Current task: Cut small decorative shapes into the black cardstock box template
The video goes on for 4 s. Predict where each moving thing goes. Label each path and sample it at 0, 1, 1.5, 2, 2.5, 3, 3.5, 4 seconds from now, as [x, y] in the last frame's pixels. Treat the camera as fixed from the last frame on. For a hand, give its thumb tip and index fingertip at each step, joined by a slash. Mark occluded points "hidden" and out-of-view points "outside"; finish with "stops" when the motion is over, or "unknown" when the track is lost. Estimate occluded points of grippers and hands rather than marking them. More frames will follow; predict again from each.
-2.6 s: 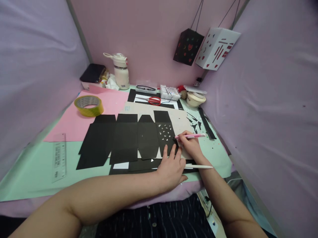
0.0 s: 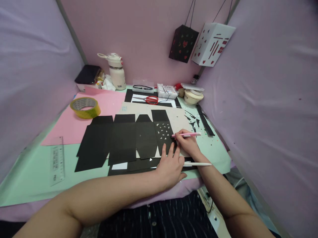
pink craft knife: [186, 135] [187, 135] [191, 135] [192, 134] [188, 134] [187, 135] [186, 136] [180, 132]
white pen: [196, 164] [196, 164] [196, 164] [192, 158] [192, 159] [190, 156] [190, 156] [187, 154]
left hand: [187, 175]/[180, 159] [187, 175]/[180, 159] [187, 175]/[180, 159] [184, 174]/[176, 155] [173, 157]/[174, 158] [172, 154]/[172, 157] [171, 153]/[172, 157] [168, 154]/[172, 155]

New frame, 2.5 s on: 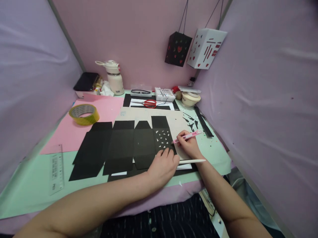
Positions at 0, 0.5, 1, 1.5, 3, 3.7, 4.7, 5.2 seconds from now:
pink craft knife: [187, 137] [186, 138] [185, 138] [178, 134] [203, 129] [177, 129] [173, 123] [173, 123]
white pen: [191, 161] [189, 159] [189, 159] [187, 157] [188, 165] [185, 159] [188, 129] [186, 129]
left hand: [172, 160]/[173, 161] [171, 157]/[172, 161] [171, 156]/[172, 160] [167, 157]/[171, 158] [181, 181]/[180, 161] [176, 168]/[181, 166] [190, 177]/[179, 151] [189, 175]/[178, 149]
right hand: [178, 136]/[179, 139] [176, 139]/[178, 141] [176, 141]/[176, 143] [173, 141]/[173, 142] [198, 123]/[201, 121] [178, 124]/[171, 116] [176, 129]/[173, 130] [176, 133]/[177, 133]

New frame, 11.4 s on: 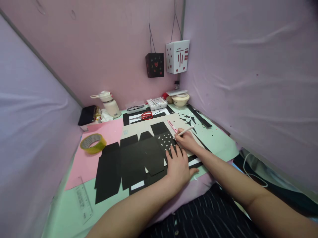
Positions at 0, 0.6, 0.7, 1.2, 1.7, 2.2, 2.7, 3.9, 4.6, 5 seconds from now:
pink craft knife: [172, 126] [172, 126] [172, 126] [172, 126] [172, 126] [172, 126] [172, 126] [180, 128] stops
white pen: [184, 132] [185, 131] [185, 132] [183, 133] [182, 134] [192, 136] [192, 145] hidden [201, 154] [201, 154]
right hand: [177, 135]/[180, 138] [178, 136]/[181, 138] [178, 135]/[181, 138] [176, 137]/[177, 139] [176, 138]/[178, 139] [182, 129]/[179, 125] [175, 125]/[176, 117] [176, 128]/[175, 130] [178, 135]/[178, 135] [177, 135]/[178, 134]

